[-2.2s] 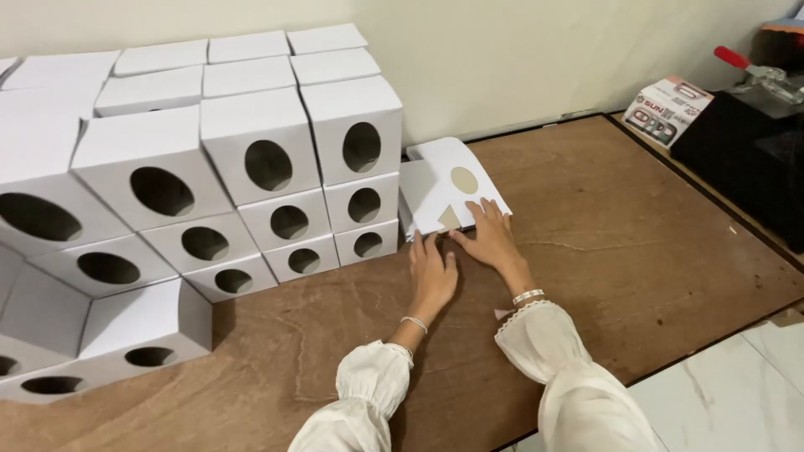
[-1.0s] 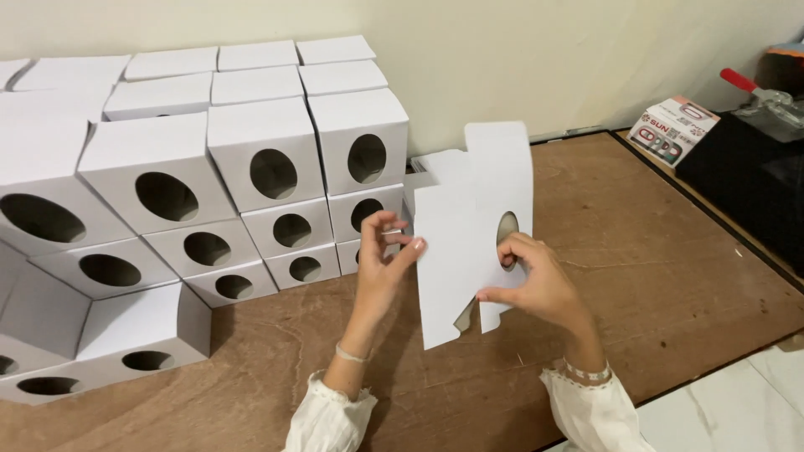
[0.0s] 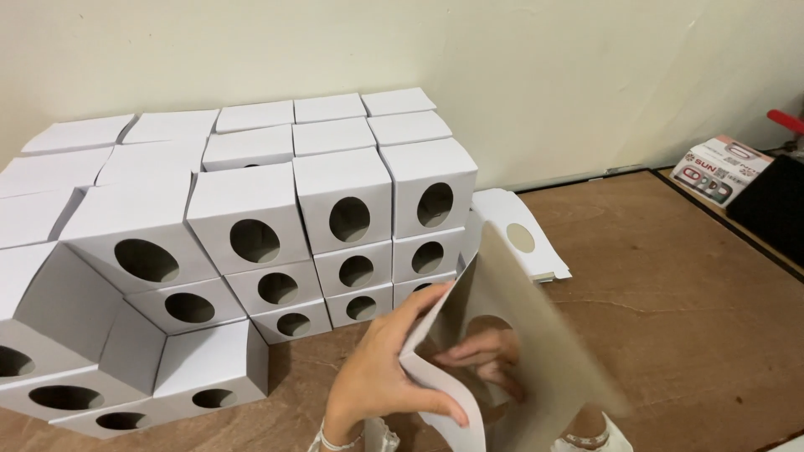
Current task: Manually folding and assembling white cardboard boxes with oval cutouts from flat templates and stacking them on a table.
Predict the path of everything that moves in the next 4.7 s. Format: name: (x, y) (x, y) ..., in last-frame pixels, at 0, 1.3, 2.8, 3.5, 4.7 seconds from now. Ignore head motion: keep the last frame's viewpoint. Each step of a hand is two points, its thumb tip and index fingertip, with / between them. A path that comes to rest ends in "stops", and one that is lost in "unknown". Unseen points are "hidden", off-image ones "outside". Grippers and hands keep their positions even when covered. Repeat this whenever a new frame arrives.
white cardboard box with oval cutout: (490, 352) (504, 335) (473, 299) (499, 323) (509, 370)
left hand: (464, 425)/(455, 285) (414, 426)/(425, 315) (469, 341)/(473, 297) (491, 413)/(404, 279) (494, 427)/(447, 266)
right hand: (513, 355)/(455, 354) (592, 295)/(591, 335) (494, 335)/(488, 326) (634, 331)/(625, 319) outside/(577, 399)

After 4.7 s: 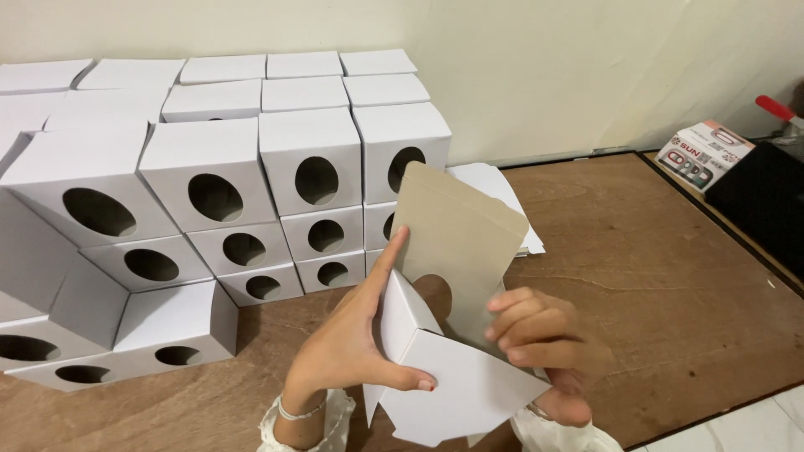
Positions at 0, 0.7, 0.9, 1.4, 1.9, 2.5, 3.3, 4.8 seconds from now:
white cardboard box with oval cutout: (450, 329) (477, 312) (474, 311) (466, 326) (450, 349) (450, 346) (442, 355) (441, 370)
left hand: (432, 384)/(399, 228) (439, 377)/(409, 232) (435, 373)/(402, 225) (437, 337)/(434, 258) (384, 361)/(405, 371) (397, 329)/(406, 344) (408, 338)/(427, 280) (415, 308)/(426, 304)
right hand: (585, 417)/(512, 357) (626, 360)/(517, 248) (594, 364)/(540, 307) (600, 311)/(539, 338) (571, 331)/(523, 359) (569, 299)/(527, 345) (539, 352)/(524, 335) (449, 306)/(463, 309)

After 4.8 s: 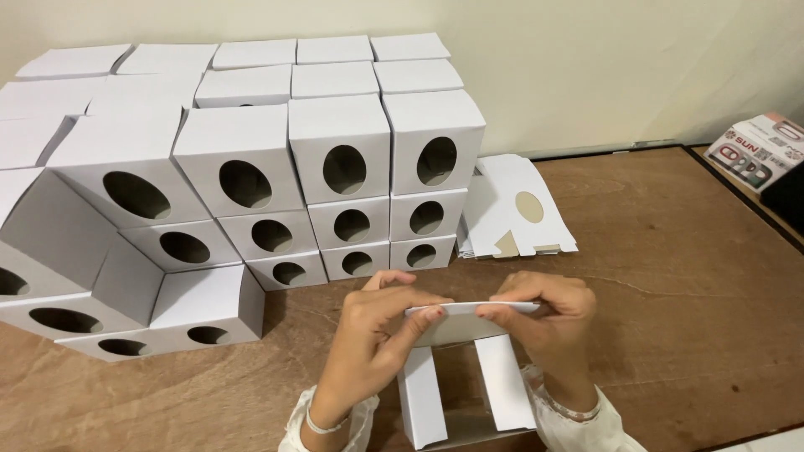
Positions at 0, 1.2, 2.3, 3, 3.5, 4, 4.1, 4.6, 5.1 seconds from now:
white cardboard box with oval cutout: (467, 374) (497, 277) (450, 298) (423, 293) (450, 297) (455, 280) (449, 307) (466, 341) (473, 311)
left hand: (443, 310)/(454, 305) (510, 369)/(464, 261) (458, 372)/(413, 240) (436, 371)/(395, 227) (445, 370)/(429, 250) (456, 368)/(442, 270) (453, 361)/(448, 308) (455, 368)/(443, 354) (420, 321)/(398, 234)
right hand: (478, 308)/(493, 312) (622, 226)/(575, 194) (490, 323)/(469, 280) (457, 383)/(427, 290) (501, 289)/(517, 205) (446, 327)/(447, 290) (449, 348)/(443, 315) (498, 373)/(480, 348) (501, 412)/(494, 401)

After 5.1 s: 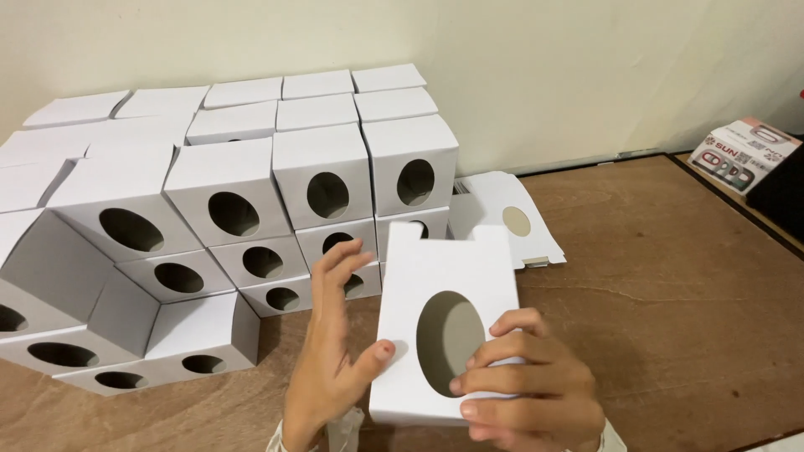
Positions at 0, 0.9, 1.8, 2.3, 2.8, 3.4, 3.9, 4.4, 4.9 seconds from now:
white cardboard box with oval cutout: (446, 326) (467, 366) (465, 363) (416, 335) (423, 362) (428, 385) (471, 377) (439, 384) (412, 355)
left hand: (393, 338)/(374, 257) (404, 378)/(403, 378) (441, 374)/(444, 321) (384, 326)/(402, 291) (430, 348)/(410, 328) (428, 361)/(423, 366) (437, 360)/(427, 364) (405, 344)/(377, 376) (383, 320)/(384, 345)
right hand: (474, 424)/(469, 414) (566, 357)/(510, 329) (531, 413)/(528, 380) (436, 356)/(445, 290) (450, 341)/(446, 322) (470, 361)/(462, 363) (516, 342)/(519, 360) (516, 327)/(507, 358) (455, 377)/(468, 377)

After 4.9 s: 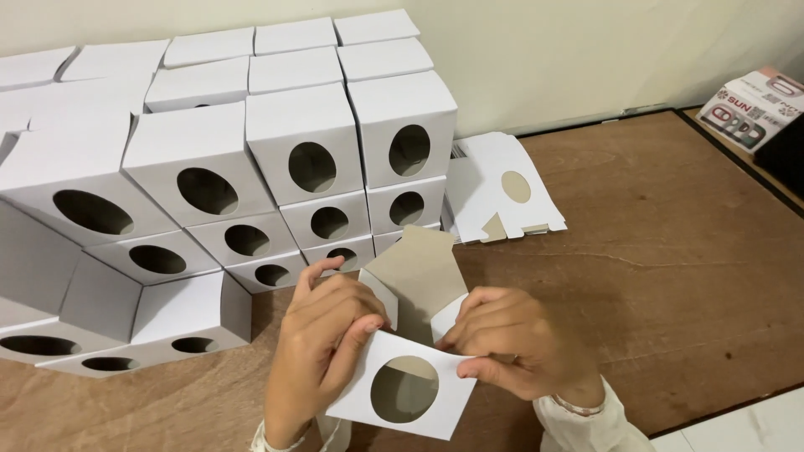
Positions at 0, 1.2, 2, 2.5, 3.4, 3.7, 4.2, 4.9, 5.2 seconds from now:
white cardboard box with oval cutout: (408, 352) (441, 266) (431, 247) (195, 277) (139, 285) stops
white cardboard box with oval cutout: (500, 188) (500, 188) (500, 188) (500, 188) (500, 188) (500, 188) (500, 188) (499, 199) (514, 249)
left hand: (376, 313)/(377, 336) (418, 317)/(410, 326) (394, 299)/(399, 295) (186, 365)/(202, 344) (144, 344)/(157, 362) (260, 327)/(275, 341) (497, 236)/(484, 224) (487, 248)/(453, 232) (512, 284)/(510, 251)
right hand: (454, 371)/(467, 367) (439, 293)/(485, 197) (472, 290)/(496, 193) (226, 333)/(248, 251) (201, 336)/(232, 270) (259, 313)/(264, 267) (506, 188)/(516, 169) (504, 224)/(519, 221) (531, 237)/(538, 243)

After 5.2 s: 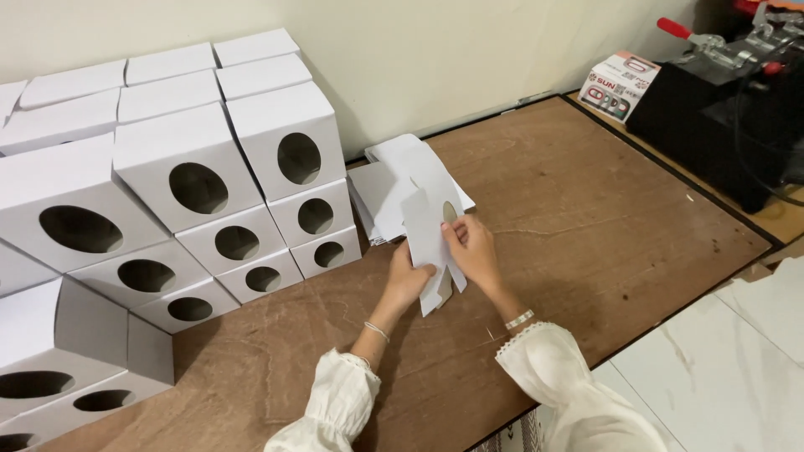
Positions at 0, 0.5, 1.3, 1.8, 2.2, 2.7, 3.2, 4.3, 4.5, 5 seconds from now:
white cardboard box with oval cutout: (431, 239) (382, 268) (304, 250) (285, 232) (297, 235) (288, 209) (253, 247) (251, 282) (253, 290) (258, 305)
left hand: (433, 271)/(429, 242) (364, 352)/(333, 266) (268, 296)/(250, 273) (177, 282)/(201, 267) (220, 296)/(242, 260) (259, 303)/(205, 210) (229, 321)/(201, 263) (171, 296)/(234, 321) (218, 305)/(223, 341) (211, 277)/(225, 245)
right hand: (443, 225)/(452, 230) (395, 319)/(399, 242) (340, 279)/(323, 233) (351, 200)/(375, 233) (367, 194)/(386, 228) (358, 221)/(377, 168) (344, 270)/(349, 196) (344, 220)/(363, 271) (352, 269)/(371, 297) (316, 329)/(359, 318)

